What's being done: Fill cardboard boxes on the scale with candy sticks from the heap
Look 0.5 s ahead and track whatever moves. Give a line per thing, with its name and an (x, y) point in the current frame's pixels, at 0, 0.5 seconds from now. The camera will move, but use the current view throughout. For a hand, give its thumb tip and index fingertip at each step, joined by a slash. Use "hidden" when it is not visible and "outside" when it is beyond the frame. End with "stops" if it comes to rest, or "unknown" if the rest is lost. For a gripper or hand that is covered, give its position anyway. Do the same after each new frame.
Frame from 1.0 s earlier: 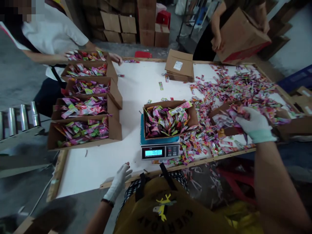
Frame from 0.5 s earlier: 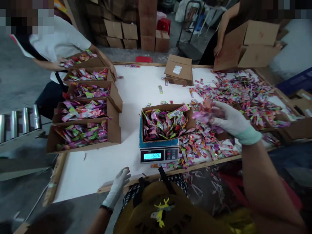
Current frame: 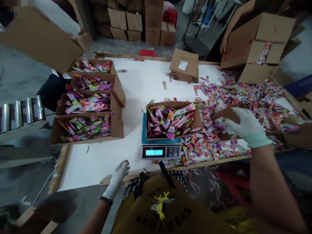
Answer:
left hand: (128, 162)/(128, 161) (131, 154)/(130, 153)

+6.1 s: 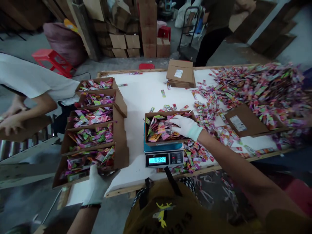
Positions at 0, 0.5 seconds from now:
right hand: (171, 127)/(168, 121) (186, 113)/(181, 112)

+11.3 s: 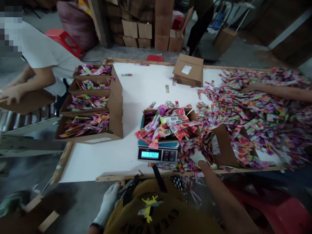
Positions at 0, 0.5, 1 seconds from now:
left hand: (117, 184)/(120, 185) (123, 165)/(125, 164) (161, 134)/(164, 126)
right hand: (188, 147)/(192, 147) (210, 134)/(208, 131) (189, 145)/(192, 146)

